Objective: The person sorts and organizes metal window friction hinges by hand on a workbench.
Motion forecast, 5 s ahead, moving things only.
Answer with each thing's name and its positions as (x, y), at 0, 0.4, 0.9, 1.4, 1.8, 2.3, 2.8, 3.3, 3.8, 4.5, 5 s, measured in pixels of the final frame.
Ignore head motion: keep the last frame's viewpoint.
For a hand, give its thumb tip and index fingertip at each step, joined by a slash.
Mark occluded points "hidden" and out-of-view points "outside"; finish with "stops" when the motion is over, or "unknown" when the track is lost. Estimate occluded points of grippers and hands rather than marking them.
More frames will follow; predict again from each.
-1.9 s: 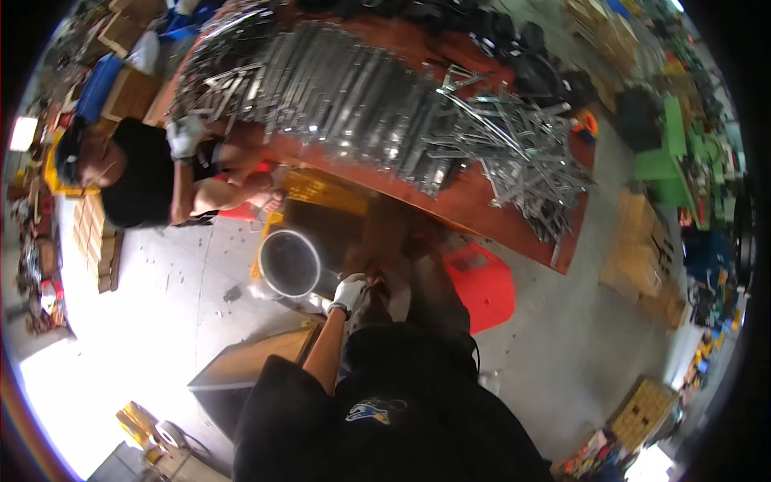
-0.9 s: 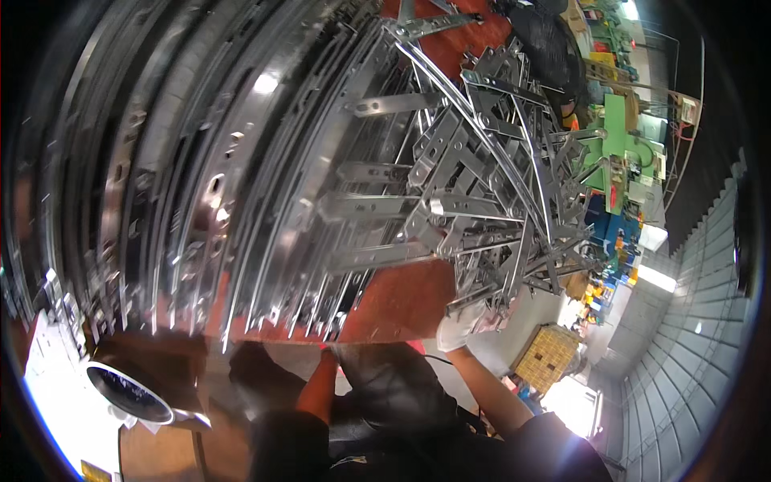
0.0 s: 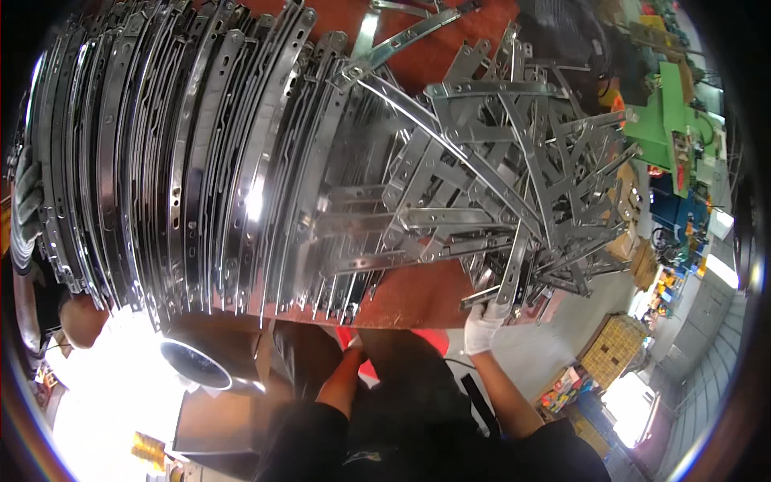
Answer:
red plastic stool: (392, 347) (366, 350) (372, 329) (369, 306) (383, 301) (385, 309) (381, 340) stops
steel friction hinge: (446, 142) (446, 142) (482, 121) (585, 420) (539, 384) (546, 329) (500, 297) (407, 262) (404, 259) (380, 251) hidden
steel friction hinge: hidden hidden hidden hidden (525, 204) (525, 204) (525, 204) (525, 204) (525, 204) (525, 204) (543, 179)
left hand: (375, 341)/(367, 333) (367, 317)/(356, 307) (379, 314)/(371, 300) (381, 310)/(378, 305) (368, 310)/(364, 305) (380, 317)/(376, 315) (442, 378)/(445, 374) (470, 317)/(467, 310) (465, 291)/(491, 282) (410, 314)/(472, 314) (475, 178)/(466, 130)
right hand: (478, 306)/(481, 289) (521, 322)/(523, 302) (559, 167)/(573, 137) (566, 389)/(597, 362) (511, 396)/(513, 390) (497, 378)/(495, 362) (480, 353)/(478, 355) (414, 330)/(414, 308) (389, 314)/(386, 320) (369, 351)/(373, 329) (455, 336)/(452, 328)

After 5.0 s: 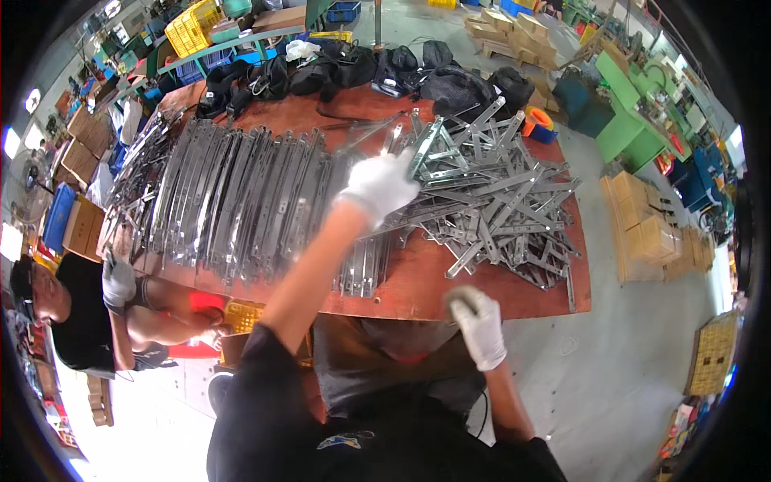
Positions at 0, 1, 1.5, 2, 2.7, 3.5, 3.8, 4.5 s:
steel friction hinge: (423, 149) (485, 311) (422, 242) (407, 264) (376, 305) hidden hidden hidden
steel friction hinge: hidden hidden hidden hidden hidden (399, 165) (392, 163) (376, 191)
left hand: (409, 181)/(400, 164) (458, 287)/(456, 275) (470, 264)/(464, 253) (474, 290)/(473, 277) (406, 297)/(417, 272) (396, 232)/(390, 185) (390, 234)/(380, 198) (347, 198)/(366, 173)
right hand: (455, 304)/(450, 298) (505, 347)/(515, 336) (463, 319)/(469, 315) (445, 337)/(452, 345) (395, 355)/(394, 356) (479, 218)/(467, 177) (474, 218)/(464, 184) (456, 227)/(448, 174)

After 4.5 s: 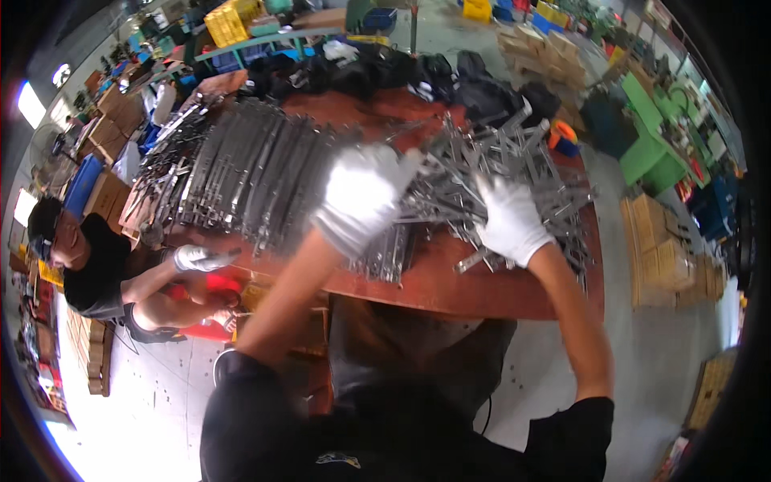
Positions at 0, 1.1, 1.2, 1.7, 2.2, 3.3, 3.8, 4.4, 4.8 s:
steel friction hinge: (416, 175) (467, 299) (465, 295) (470, 268) (464, 274) (452, 315) (435, 256) (351, 213) hidden
left hand: (388, 179)/(408, 157) (426, 204)/(442, 195) (429, 201)/(449, 202) (440, 212)/(408, 195) (489, 238)/(481, 228) (474, 276)/(468, 267) (453, 279)/(467, 241) (294, 199)/(290, 168) (278, 231)/(278, 213)
right hand: (484, 221)/(481, 171) (480, 337)/(479, 307) (474, 344)/(474, 312) (495, 334)/(496, 323) (480, 327)/(484, 328) (459, 358)/(460, 360) (432, 347)/(437, 339) (365, 247)/(364, 235) (291, 186)/(289, 158)

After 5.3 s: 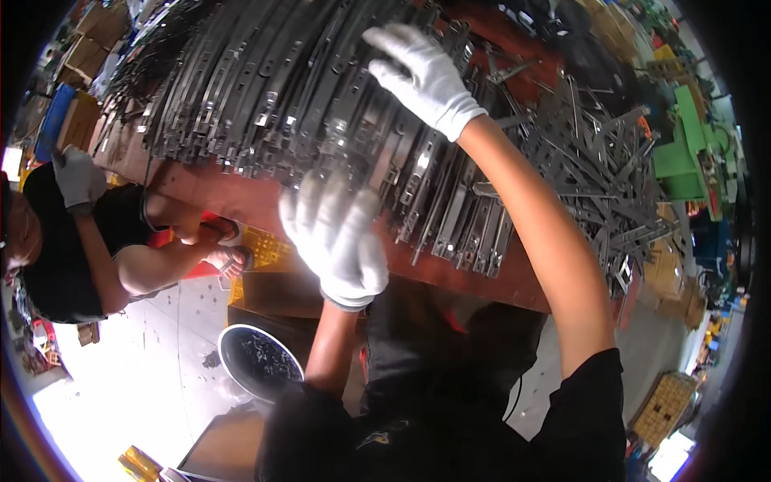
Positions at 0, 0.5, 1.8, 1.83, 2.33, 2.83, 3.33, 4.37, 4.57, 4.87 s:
steel friction hinge: hidden hidden (556, 305) (556, 310) (573, 302) (538, 297) (536, 315) (524, 302) (526, 300) (523, 296)
left hand: (367, 229)/(371, 185) (415, 220)/(416, 187) (517, 312)/(559, 284) (515, 315)/(559, 287) (625, 296)/(641, 281) (585, 275)/(605, 253) (572, 285)/(576, 270) (555, 275)/(569, 257) (558, 271)/(572, 251) (555, 272)/(575, 250)
right hand: (369, 72)/(366, 36) (426, 76)/(422, 42) (572, 337)/(582, 324) (569, 339)/(580, 326) (580, 349)/(579, 341) (549, 336)/(549, 324) (533, 350)/(534, 346) (510, 350)/(515, 354) (508, 351)/(515, 357) (501, 339)/(515, 347)

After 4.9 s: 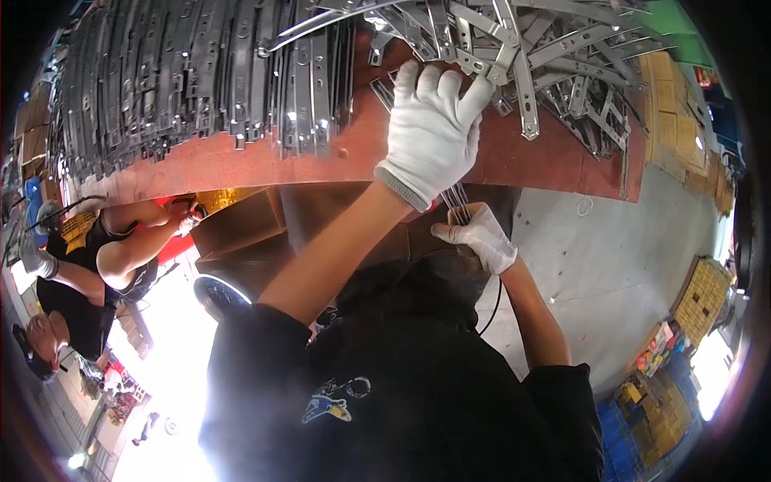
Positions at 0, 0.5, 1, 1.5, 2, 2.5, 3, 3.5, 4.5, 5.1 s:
steel friction hinge: (431, 163) (412, 149) (156, 44) hidden hidden hidden hidden hidden hidden hidden
steel friction hinge: (340, 14) (340, 14) (340, 14) outside (441, 128) (405, 105) (409, 104) (347, 92) hidden hidden
steel friction hinge: hidden hidden hidden hidden hidden hidden hidden hidden (427, 19) outside
steel friction hinge: hidden hidden hidden hidden hidden hidden hidden (488, 81) (558, 136) (398, 146)
left hand: (471, 118)/(483, 78) (439, 170)/(431, 113) outside outside (525, 205)/(550, 182) (484, 107)/(514, 61) (465, 117)/(478, 69) (363, 93)/outside (457, 77)/(494, 44) (232, 43)/(284, 23)
right hand: (430, 225)/(457, 233) (413, 243)/(417, 228) (403, 170)/(396, 136) (568, 184)/(624, 145) (515, 241)/(524, 251) (435, 202)/(434, 219) (431, 193)/(429, 223) (394, 199)/(388, 186) (562, 102)/(539, 72) (547, 188)/(589, 167)

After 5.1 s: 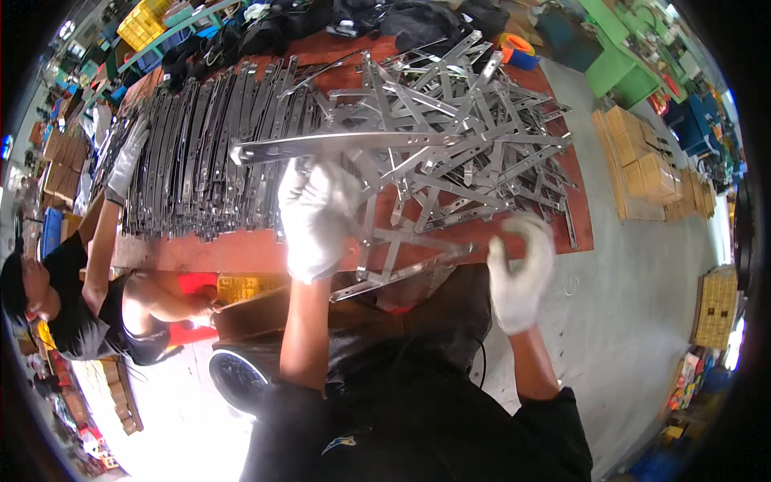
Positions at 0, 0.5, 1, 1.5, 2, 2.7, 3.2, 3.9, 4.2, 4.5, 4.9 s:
steel friction hinge: (343, 149) (448, 219) (502, 214) (485, 243) (464, 249) (227, 156) hidden hidden hidden hidden hidden
steel friction hinge: hidden (370, 283) (370, 283) (370, 283) (370, 283) (379, 284) (424, 290) (546, 267) (523, 220) (522, 244) (502, 241)
left hand: (325, 165)/(341, 160) (332, 210)/(354, 186) (500, 243)/(508, 209) (514, 220)/(531, 188) (506, 225)/(519, 200) (252, 134)/(244, 106) (390, 326)/(395, 278) (587, 226)/(579, 213) (571, 236)/(581, 216) (553, 253)/(571, 229) (539, 239)/(551, 216)
right hand: (484, 243)/(503, 218) (469, 300)/(469, 299) (516, 293)/(513, 290) (459, 293)/(456, 299) (444, 282)/(447, 292) (403, 319)/(411, 300) (449, 330)/(447, 321) (532, 306)/(532, 311) (514, 286)/(517, 296) (488, 289)/(484, 301) (482, 265)/(472, 278)

